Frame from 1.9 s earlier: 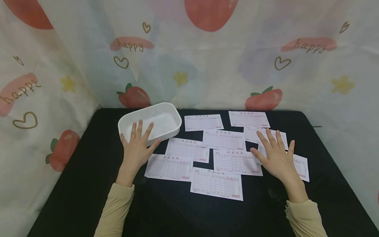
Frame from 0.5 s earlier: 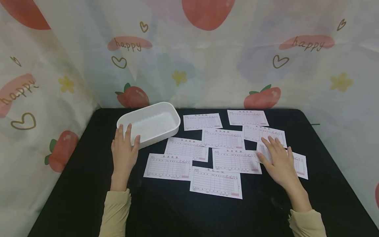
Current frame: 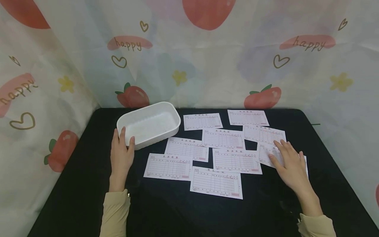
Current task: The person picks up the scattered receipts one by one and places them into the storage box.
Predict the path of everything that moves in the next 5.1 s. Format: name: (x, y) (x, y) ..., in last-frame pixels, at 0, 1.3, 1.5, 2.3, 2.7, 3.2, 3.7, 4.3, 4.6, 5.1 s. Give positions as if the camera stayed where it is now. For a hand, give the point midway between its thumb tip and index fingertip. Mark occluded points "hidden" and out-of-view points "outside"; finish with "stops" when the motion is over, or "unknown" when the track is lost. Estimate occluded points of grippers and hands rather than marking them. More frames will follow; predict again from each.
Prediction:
white receipt with red print: (282, 159) (282, 159) (282, 160) (282, 160) (275, 163) (275, 163) (275, 163) (279, 157) (277, 151) (256, 142)
right hand: (278, 147) (302, 154) (301, 156) (301, 157) (300, 161) (299, 163) (302, 161) (311, 149) (310, 144) (288, 135)

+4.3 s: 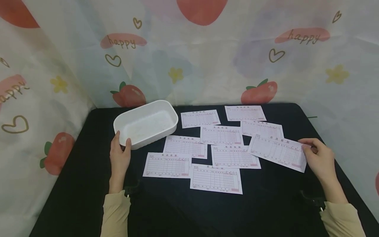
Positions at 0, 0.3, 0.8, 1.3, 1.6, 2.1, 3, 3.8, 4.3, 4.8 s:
white receipt with red print: (278, 151) (275, 146) (255, 137) (230, 134) (218, 130) (196, 123) (164, 115) (146, 121) (148, 127) (147, 127)
right hand: (308, 143) (307, 138) (285, 129) (258, 124) (245, 121) (222, 114) (187, 104) (165, 106) (164, 111) (164, 109)

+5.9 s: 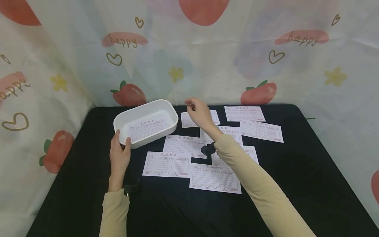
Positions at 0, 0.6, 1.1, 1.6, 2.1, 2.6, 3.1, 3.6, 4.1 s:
right hand: (194, 104) (223, 110) (245, 116) (261, 118) (274, 121) (279, 125) (278, 128) stops

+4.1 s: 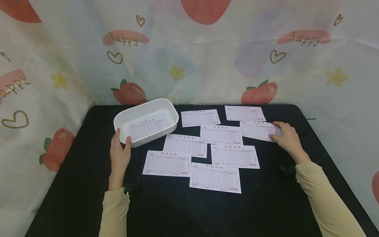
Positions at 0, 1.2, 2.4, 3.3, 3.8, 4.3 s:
white receipt with red print: (261, 131) (266, 133) (269, 126) (235, 123) (213, 118) (194, 115)
right hand: (278, 129) (290, 129) (290, 119) (256, 114) (239, 112) (218, 108)

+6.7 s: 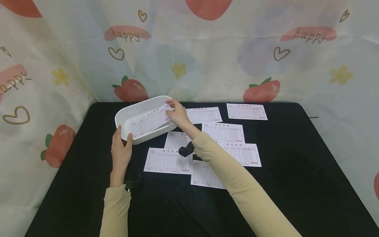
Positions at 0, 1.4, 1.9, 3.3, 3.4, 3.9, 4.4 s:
right hand: (174, 106) (204, 103) (221, 104) (265, 107) (266, 107) (270, 107) (267, 109)

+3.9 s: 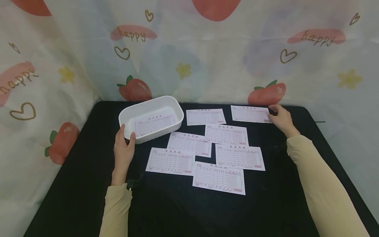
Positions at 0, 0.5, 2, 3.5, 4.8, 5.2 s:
white receipt with red print: (251, 114) (251, 114) (250, 114) (255, 111) (227, 110) (212, 111)
right hand: (276, 110) (272, 112) (271, 112) (282, 111) (254, 109) (240, 109)

